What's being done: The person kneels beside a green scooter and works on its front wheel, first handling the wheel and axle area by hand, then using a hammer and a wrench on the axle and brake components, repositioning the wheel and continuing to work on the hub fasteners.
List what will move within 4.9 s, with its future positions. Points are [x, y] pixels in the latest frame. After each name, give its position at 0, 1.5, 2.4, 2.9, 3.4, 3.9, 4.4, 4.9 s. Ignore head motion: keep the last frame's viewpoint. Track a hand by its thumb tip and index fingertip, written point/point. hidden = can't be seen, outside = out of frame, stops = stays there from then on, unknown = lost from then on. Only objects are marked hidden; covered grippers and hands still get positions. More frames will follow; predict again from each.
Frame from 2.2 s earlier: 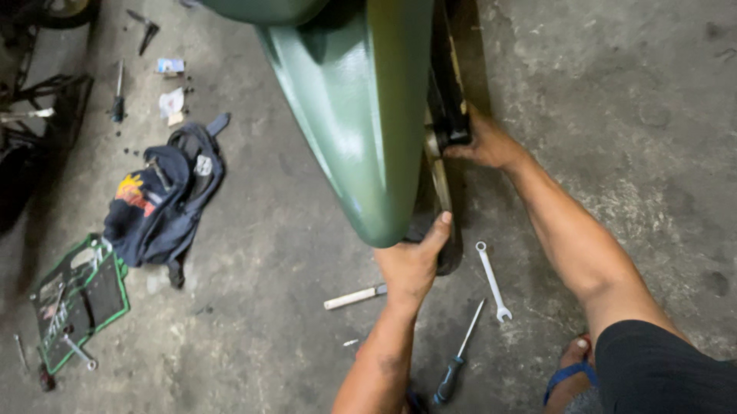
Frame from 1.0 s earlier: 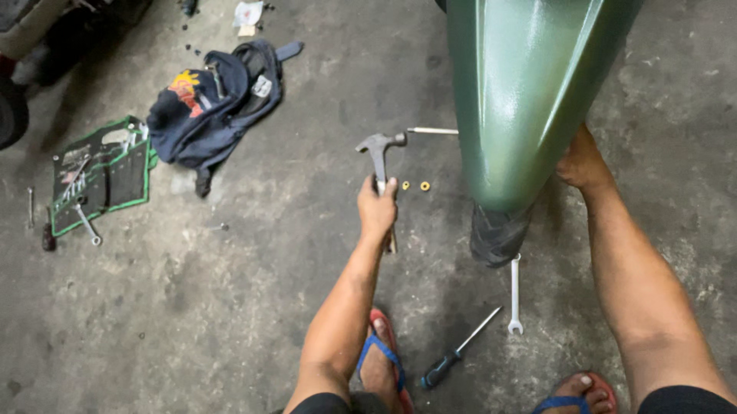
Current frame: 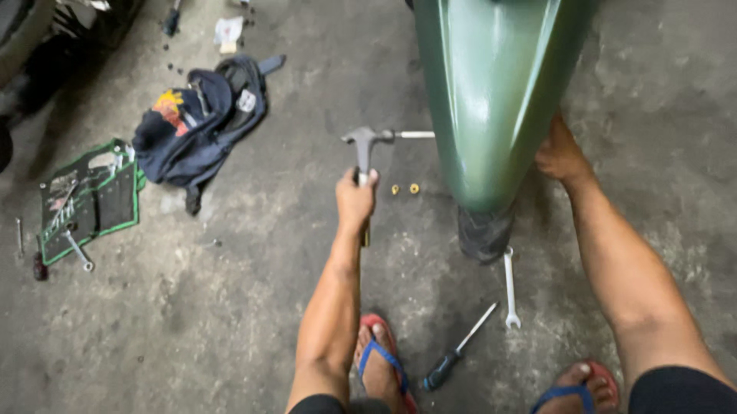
claw hammer with white handle: [364, 175] [357, 183] [376, 178] [378, 178] [382, 181] [383, 180] [399, 180] [452, 288]
scooter front wheel: [485, 228] [472, 224] [468, 223] [472, 218] [475, 223] [471, 220] [465, 212] [464, 170]
left hand: [376, 169]/[367, 166] [367, 174]/[363, 179] [386, 173]/[380, 174] [378, 166]/[367, 169] [385, 170]/[374, 168] [390, 169]/[382, 169] [401, 170]/[393, 167] [421, 212]/[421, 187]
right hand: [514, 145]/[536, 86] [500, 151]/[534, 89] [498, 149]/[526, 93] [500, 147]/[533, 87] [503, 146]/[531, 89] [497, 151]/[533, 91] [497, 150]/[530, 94] [504, 78]/[515, 65]

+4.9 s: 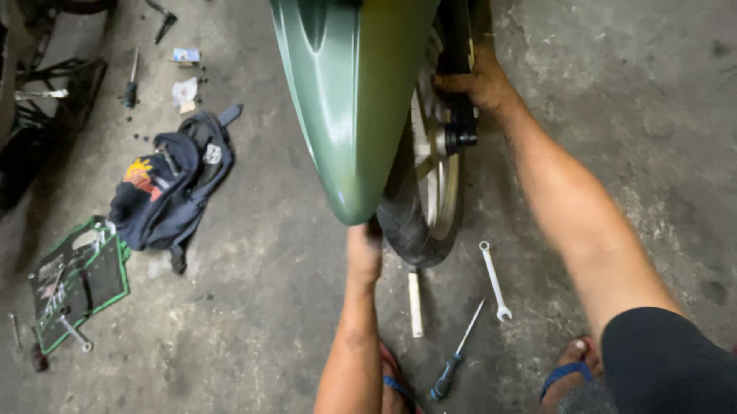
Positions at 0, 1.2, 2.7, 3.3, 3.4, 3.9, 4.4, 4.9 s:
claw hammer with white handle: [413, 287] [413, 287] [413, 287] [413, 287] [413, 287] [413, 287] [410, 266] [350, 213]
scooter front wheel: [424, 173] [451, 188] [446, 190] [450, 186] [451, 191] [455, 226] [452, 201] [452, 203]
green front fender: [348, 98] [348, 98] [348, 98] [348, 98] [348, 98] [409, 98] [423, 101] [419, 94]
left hand: [389, 220]/[388, 196] [449, 223]/[432, 208] [449, 231]/[432, 211] [451, 230]/[434, 206] [454, 225]/[436, 204] [404, 197]/[397, 188] [420, 254]/[409, 255] [357, 197]/[354, 196]
right hand: [440, 80]/[448, 66] [441, 81]/[436, 68] [443, 109]/[436, 114] [489, 103]/[472, 125] [495, 112]/[481, 132] [468, 194]/[451, 155] [479, 180]/[458, 162] [476, 179]/[455, 154]

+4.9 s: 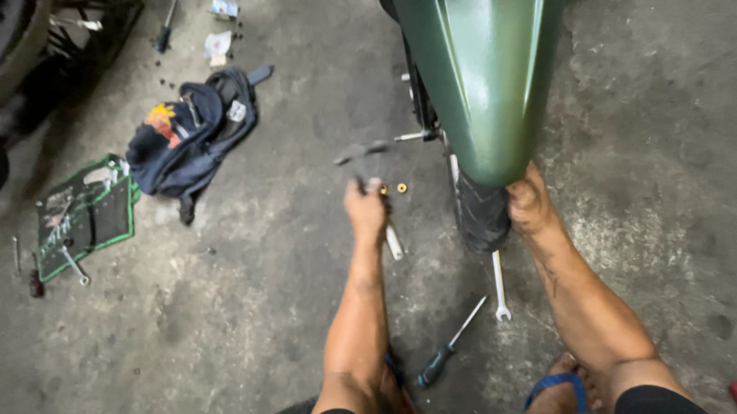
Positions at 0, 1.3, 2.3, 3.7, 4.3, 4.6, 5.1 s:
claw hammer with white handle: [371, 193] [382, 188] [385, 189] [396, 188] [388, 193] [391, 191] [396, 198]
scooter front wheel: [478, 198] [477, 210] [475, 220] [476, 213] [477, 219] [476, 219] [477, 205]
left hand: [379, 179]/[375, 178] [371, 175]/[372, 174] [382, 177]/[383, 176] [396, 174]/[396, 174] [390, 183]/[391, 183] [390, 180]/[392, 178] [396, 185]/[396, 181]
right hand: [508, 177]/[490, 150] [499, 183]/[486, 162] [482, 186]/[481, 144] [498, 191]/[486, 164] [490, 187]/[474, 173] [489, 185]/[476, 168] [500, 182]/[485, 165]

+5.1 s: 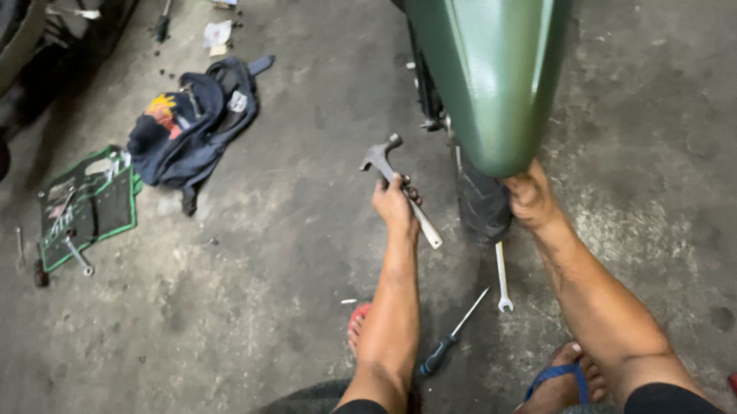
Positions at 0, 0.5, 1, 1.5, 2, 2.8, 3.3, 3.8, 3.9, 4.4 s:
claw hammer with white handle: [400, 189] [403, 177] [441, 263] stops
scooter front wheel: [481, 195] [481, 193] [481, 211] [467, 180] [446, 121] [446, 121] [446, 121] [445, 120] [446, 121] [464, 195]
green front fender: [493, 69] [493, 69] [493, 69] [493, 69] [493, 69] [493, 69] [493, 69] [493, 69] [356, 50] [443, 62]
gold axle nut: [406, 181] [406, 181] [406, 181] [406, 181] [412, 187] [425, 201] [527, 139] [516, 136] hidden hidden
gold axle nut: hidden hidden [387, 183] [396, 186] hidden hidden [350, 167] hidden hidden hidden
left hand: [399, 176]/[399, 172] [400, 167]/[401, 167] [436, 231]/[433, 228] [398, 184]/[395, 177] [405, 158]/[403, 161] [424, 207]/[423, 185] [359, 170]/[357, 163] [357, 154]/[367, 150] [360, 156]/[370, 149] [425, 183]/[427, 170]
right hand: [505, 172]/[490, 155] [504, 169]/[489, 154] [508, 177]/[490, 161] [563, 172]/[537, 168] [532, 174]/[520, 172] [434, 201]/[422, 194] [526, 145]/[532, 130] [517, 143]/[526, 135] [519, 134]/[531, 139] [547, 110]/[541, 123]

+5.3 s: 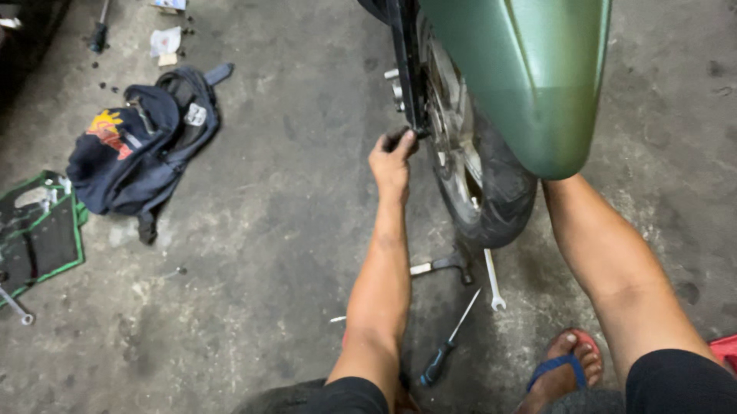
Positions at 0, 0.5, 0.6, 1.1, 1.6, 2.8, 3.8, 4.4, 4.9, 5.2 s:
claw hammer with white handle: [431, 267] [431, 267] [431, 267] [431, 267] [431, 267] [431, 267] [366, 217] [379, 180] [383, 243] [383, 243]
scooter front wheel: [472, 155] [472, 155] [472, 155] [472, 155] [472, 155] [458, 199] [465, 164] [466, 165] [457, 203] [457, 203]
left hand: [412, 130]/[408, 123] [409, 125]/[406, 117] [410, 126]/[408, 119] [405, 128]/[402, 114] [386, 121]/[396, 122] [396, 110]/[402, 97] [351, 187]/[358, 195] [363, 150]/[375, 155] [386, 164]/[383, 168] [421, 111]/[417, 111]
right hand: [518, 81]/[512, 91] [498, 86]/[492, 95] [495, 85]/[489, 94] [499, 90]/[491, 98] [512, 92]/[503, 128] [455, 198]/[475, 139] [481, 198]/[483, 157] [477, 217]/[480, 161] [509, 162]/[510, 166] [500, 118]/[503, 108]

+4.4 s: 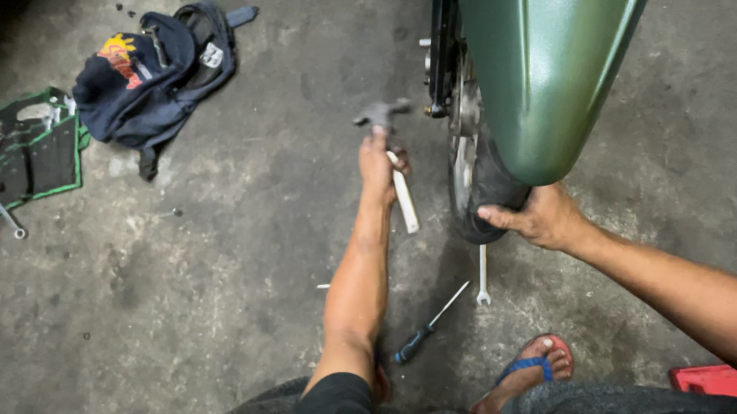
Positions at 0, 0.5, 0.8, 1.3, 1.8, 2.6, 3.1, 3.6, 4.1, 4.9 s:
claw hammer with white handle: [391, 161] [384, 225] stops
silver combination wrench: [483, 271] [483, 271] [483, 271] [483, 271] [503, 227] [547, 130] [536, 176] [535, 135] [536, 132] [528, 170]
scooter front wheel: [484, 161] [466, 198] stops
left hand: [380, 127]/[391, 134] [401, 146]/[396, 149] [447, 97]/[442, 96] [438, 100]/[443, 111] [430, 90]/[437, 97] [451, 98]/[458, 91] [446, 103]/[454, 96] [451, 95]/[459, 88] [436, 124]/[444, 117] [441, 121]/[449, 113]
right hand: [483, 216]/[498, 160] [525, 166]/[525, 170] [526, 119]/[531, 109] [499, 203]/[511, 215] [479, 241]/[490, 230] [540, 107]/[535, 105] [535, 137]/[519, 141] [528, 122]/[523, 128] [528, 117]/[520, 124] [530, 117]/[514, 135]

